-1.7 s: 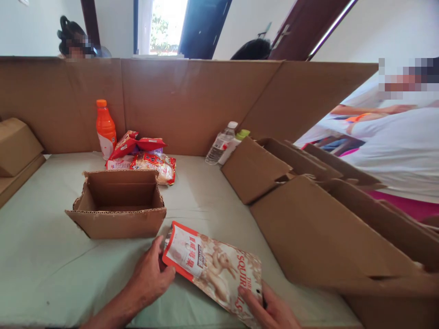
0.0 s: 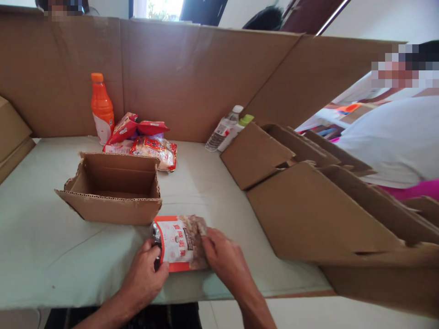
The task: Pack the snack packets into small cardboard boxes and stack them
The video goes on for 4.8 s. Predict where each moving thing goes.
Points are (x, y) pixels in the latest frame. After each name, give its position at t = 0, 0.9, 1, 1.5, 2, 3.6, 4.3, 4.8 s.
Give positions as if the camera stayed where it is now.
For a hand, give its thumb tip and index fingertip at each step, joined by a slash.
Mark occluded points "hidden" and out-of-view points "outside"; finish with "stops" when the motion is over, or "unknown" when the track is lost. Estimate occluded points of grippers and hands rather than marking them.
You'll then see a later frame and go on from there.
orange and white nut pouch: (181, 243) (185, 243) (187, 245) (214, 270) hidden (110, 186) (116, 191) (109, 191)
left hand: (164, 261)/(172, 257) (166, 264)/(175, 259) (166, 267)/(176, 264) (172, 290)/(193, 282) (84, 219)/(84, 202) (85, 211)/(94, 209) (91, 211)/(102, 213) (86, 212)/(98, 212)
right hand: (205, 236)/(198, 236) (195, 230)/(194, 216) (195, 233)/(193, 219) (226, 262)/(213, 257) unknown

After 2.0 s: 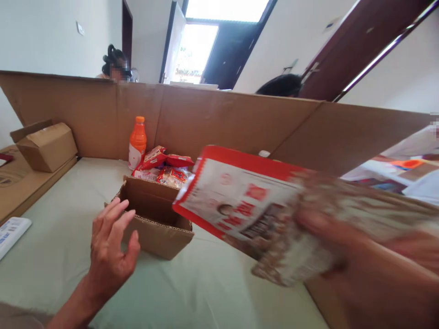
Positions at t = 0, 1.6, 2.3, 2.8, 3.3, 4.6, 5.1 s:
small taped cardboard box: (154, 219) (147, 213) (152, 214) (152, 215) (150, 214) (151, 219) (149, 230)
left hand: (131, 230)/(137, 215) (125, 224)/(135, 224) (134, 225)/(145, 229) (130, 225)/(141, 227) (124, 225)/(120, 198) (121, 208)/(125, 195) (121, 234)/(122, 221)

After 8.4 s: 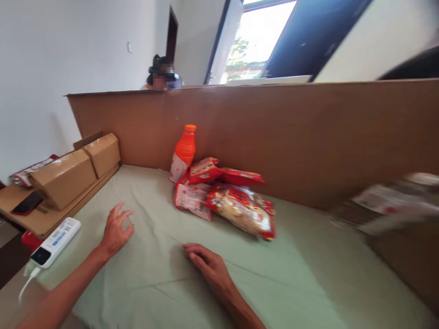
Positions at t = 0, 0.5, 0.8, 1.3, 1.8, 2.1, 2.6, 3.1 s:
left hand: (127, 224)/(130, 212) (189, 267)/(198, 259) (192, 272)/(202, 264) (195, 273)/(201, 264) (194, 271)/(200, 262) (203, 287)/(203, 253) (216, 313)/(199, 234) (213, 322)/(198, 237)
right hand: (187, 252)/(184, 255) (218, 285)/(210, 291) (315, 287)/(300, 273) outside unknown

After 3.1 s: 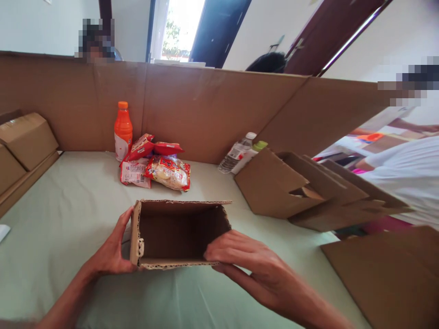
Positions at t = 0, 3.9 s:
long open cardboard box: (180, 235) (165, 237)
red and clear rice cracker bag: (169, 173) (182, 190)
left hand: (144, 265)/(132, 207) (125, 257)/(122, 208)
right hand: (211, 259)/(204, 267) (207, 194)/(207, 209)

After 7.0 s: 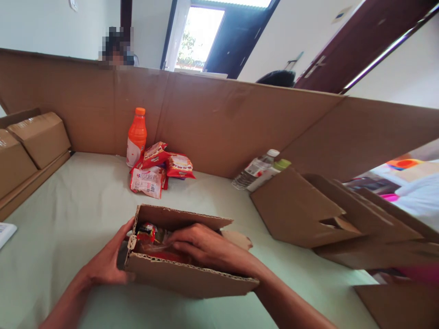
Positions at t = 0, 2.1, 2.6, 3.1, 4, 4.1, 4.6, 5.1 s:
long open cardboard box: (185, 256) hidden (112, 222) (79, 168) (71, 155) (71, 155) (69, 150) (69, 150)
red and clear rice cracker bag: (161, 243) (74, 140) (74, 140) (74, 140) (74, 140) (74, 140) (74, 140) hidden
right hand: (171, 243)/(162, 249) (245, 221)/(241, 218) (158, 220)/(146, 216) (98, 207)/(100, 189) (84, 183)/(89, 171) (84, 182)/(89, 170) (83, 181)/(87, 172) (86, 245)/(84, 228)

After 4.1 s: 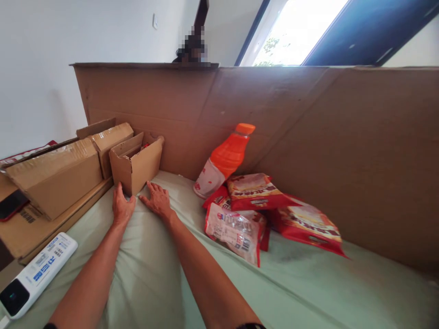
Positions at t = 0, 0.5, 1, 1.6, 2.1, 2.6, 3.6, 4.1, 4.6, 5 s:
left hand: (132, 196)/(121, 182) (130, 195)/(123, 184) (130, 200)/(124, 194) (210, 294)/(209, 274) (226, 306)/(226, 286) (237, 319)/(232, 294) outside outside outside unknown
right hand: (141, 195)/(147, 182) (141, 194)/(145, 184) (144, 297)/(141, 264) outside unknown

